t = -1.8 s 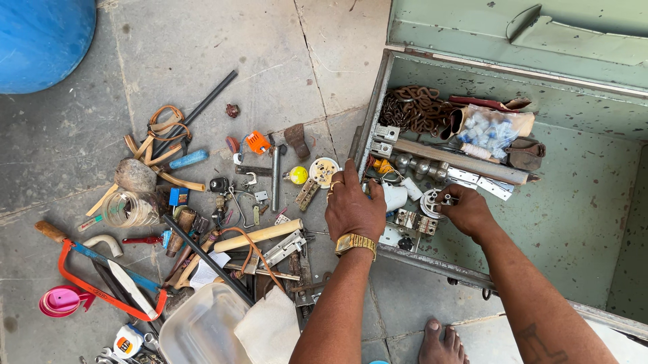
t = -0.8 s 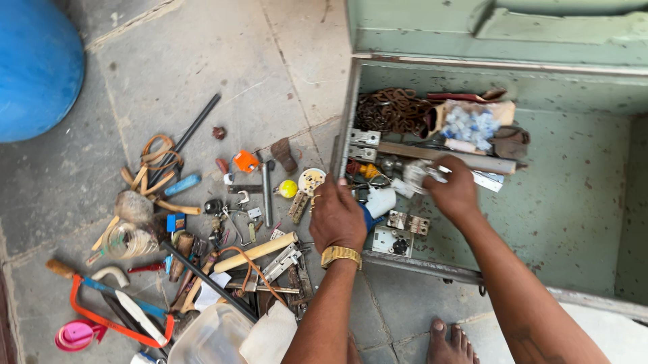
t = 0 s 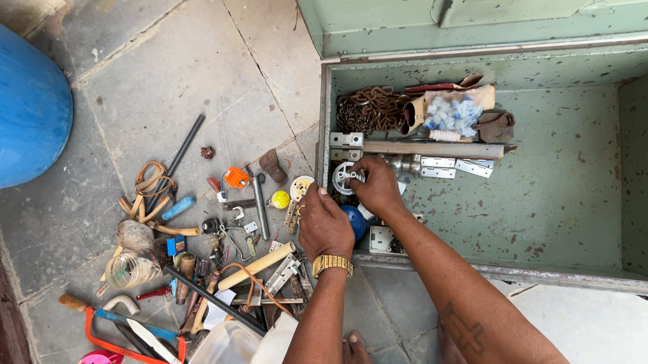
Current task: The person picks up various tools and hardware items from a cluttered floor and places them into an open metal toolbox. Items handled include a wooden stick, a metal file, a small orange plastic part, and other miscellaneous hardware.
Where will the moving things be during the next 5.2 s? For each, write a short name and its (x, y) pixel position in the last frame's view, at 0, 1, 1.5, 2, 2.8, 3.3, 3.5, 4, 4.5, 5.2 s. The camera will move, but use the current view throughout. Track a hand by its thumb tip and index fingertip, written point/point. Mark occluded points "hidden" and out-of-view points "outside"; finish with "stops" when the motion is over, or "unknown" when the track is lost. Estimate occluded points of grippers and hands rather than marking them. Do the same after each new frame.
white round electrical fitting: (346, 178) (414, 199) (415, 200) stops
thin metal hook latch: (233, 245) (233, 245) (233, 245) (233, 245) (233, 245) (233, 245) (233, 245) (223, 232) (219, 203) (257, 196)
left hand: (322, 190)/(313, 183) (321, 191)/(311, 184) (322, 193)/(312, 185) (325, 191)/(321, 185) (347, 201)/(328, 196) (344, 192)/(347, 192) (274, 221)/(274, 213) (230, 243)/(228, 247) (226, 215)/(229, 214) (257, 206)/(266, 203)
right hand: (349, 183)/(356, 175) (415, 204)/(420, 192) (423, 214)/(415, 192) (354, 180)/(355, 157) (287, 184)/(289, 170) (289, 169)/(300, 159) (294, 173)/(303, 163) (284, 173)/(293, 165) (258, 191)/(248, 167) (255, 200)/(259, 184)

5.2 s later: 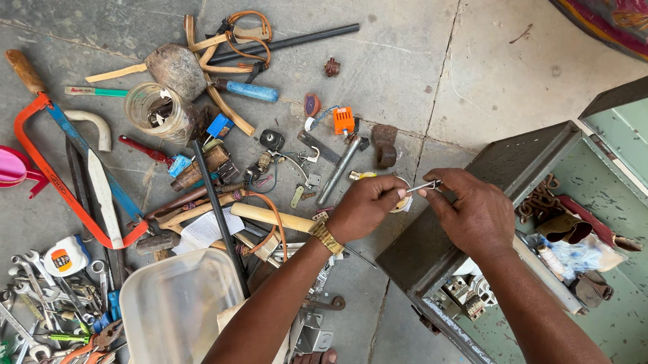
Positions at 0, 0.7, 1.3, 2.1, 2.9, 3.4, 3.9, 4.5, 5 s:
thin metal hook latch: (420, 187) (418, 174) (376, 164) (414, 159) (537, 217) (613, 253) (554, 269) (544, 261) (534, 262)
left hand: (403, 193)/(406, 195) (378, 169)/(390, 173) (345, 142)/(358, 152) (390, 155)/(393, 170) (478, 237)/(474, 207) (507, 222)/(495, 184) stops
right hand: (422, 193)/(430, 177) (435, 181)/(450, 186) (456, 177)/(459, 156) (438, 177)/(453, 188) (486, 165)/(489, 157) (627, 275)/(619, 261) (564, 288)/(557, 283) (547, 275)/(549, 273) (551, 284)/(556, 289)

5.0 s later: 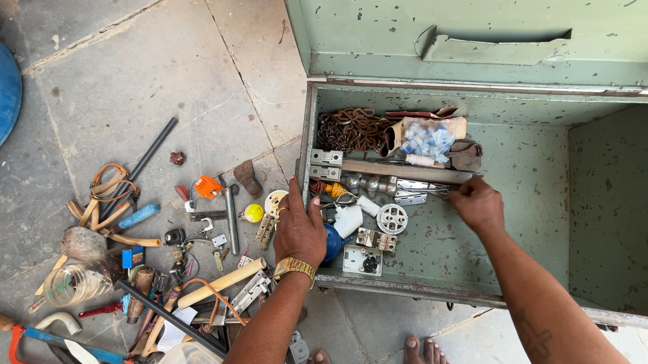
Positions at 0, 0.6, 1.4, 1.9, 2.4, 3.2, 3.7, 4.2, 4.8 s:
thin metal hook latch: (425, 190) (428, 192) (405, 193) (405, 196) (414, 196) hidden hidden hidden hidden
left hand: (316, 199)/(291, 178) (317, 201)/(291, 178) (314, 202)/(289, 181) (314, 204)/(289, 182) (315, 212)/(299, 176) (336, 225)/(322, 198) (257, 262)/(257, 231) (191, 269)/(181, 256) (168, 248)/(164, 241)
right hand: (451, 196)/(462, 196) (448, 205)/(464, 201) (411, 207)/(417, 200) (413, 207)/(419, 197) (346, 195)/(343, 179) (276, 190)/(277, 184) (263, 242)/(265, 225) (263, 245)/(266, 234) (259, 245)/(264, 236)

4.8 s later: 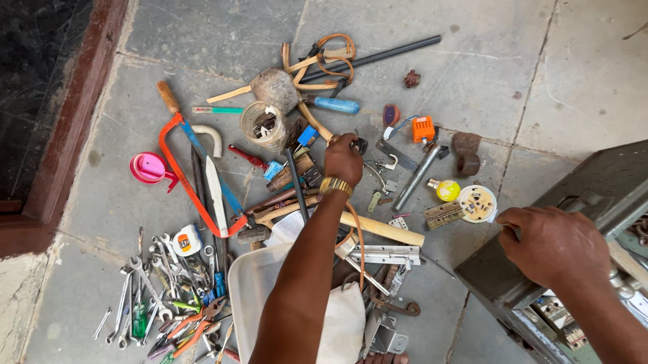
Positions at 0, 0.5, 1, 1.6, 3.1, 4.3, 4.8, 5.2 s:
black square electrical switch: (358, 146) (431, 165) (504, 203) (517, 202) (512, 216) (429, 194) (431, 194) (492, 200)
left hand: (358, 148)/(358, 139) (424, 164)/(433, 162) (496, 195)/(497, 200) (500, 199)/(507, 190) (496, 191)/(519, 202) (425, 193)/(431, 182) (423, 193)/(425, 182) (483, 192)/(489, 191)
right hand: (506, 234)/(504, 224) (502, 229)/(504, 216) (491, 224)/(506, 181) (514, 215)/(529, 175) (521, 229)/(507, 193) (513, 227)/(513, 217) (515, 225)/(514, 217) (489, 228)/(501, 190)

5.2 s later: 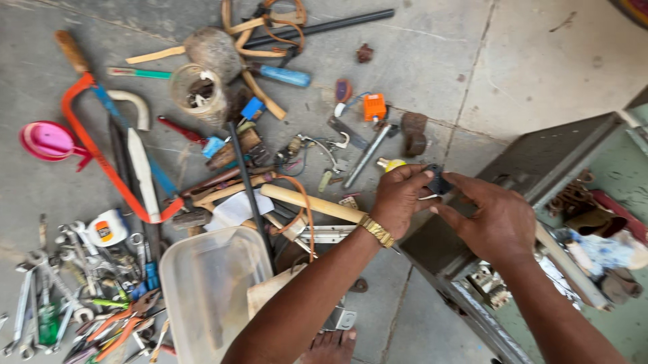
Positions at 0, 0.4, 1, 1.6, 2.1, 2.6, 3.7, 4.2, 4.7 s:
black square electrical switch: (436, 181) (442, 184) (441, 185) (441, 182) (435, 190) (440, 192) (623, 187) (554, 313) (549, 287)
left hand: (428, 173)/(432, 171) (422, 173)/(432, 174) (433, 167)/(441, 173) (442, 194)/(448, 168) (439, 201)/(435, 167) (427, 177)/(436, 171) (521, 222)/(510, 202) (536, 203)/(510, 178) (534, 200)/(507, 179)
right hand: (436, 209)/(448, 171) (439, 205)/(454, 176) (442, 205)/(452, 173) (443, 204)/(456, 174) (438, 212)/(447, 180) (444, 211)/(448, 180) (614, 194)/(622, 178) (558, 313)/(549, 305) (553, 295)/(557, 292)

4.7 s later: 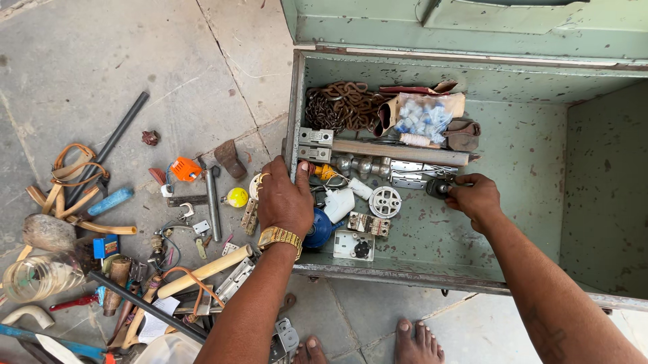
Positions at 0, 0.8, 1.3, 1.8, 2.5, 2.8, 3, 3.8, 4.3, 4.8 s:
black square electrical switch: (439, 187) (431, 183) hidden hidden (422, 184) (422, 184) (422, 184) hidden hidden hidden
beige plastic pipe: (205, 271) (205, 271) (205, 271) (205, 271) (205, 271) (205, 271) (205, 271) (205, 271) (195, 280) (168, 274)
left hand: (304, 164)/(282, 161) (306, 164)/(282, 160) (306, 163)/(282, 160) (304, 165)/(281, 161) (309, 178)/(294, 168) (314, 183)/(299, 181) (315, 179)/(301, 174) (224, 239)/(216, 227) (219, 279)/(210, 264) (184, 267)/(175, 249)
right hand: (450, 190)/(455, 183) (433, 199)/(447, 184) (412, 196)/(411, 189) (409, 194)/(407, 189) (259, 149)/(242, 135) (249, 151)/(249, 154) (250, 154)/(252, 155) (261, 168)/(269, 161) (266, 170)/(272, 161) (270, 169)/(278, 162)

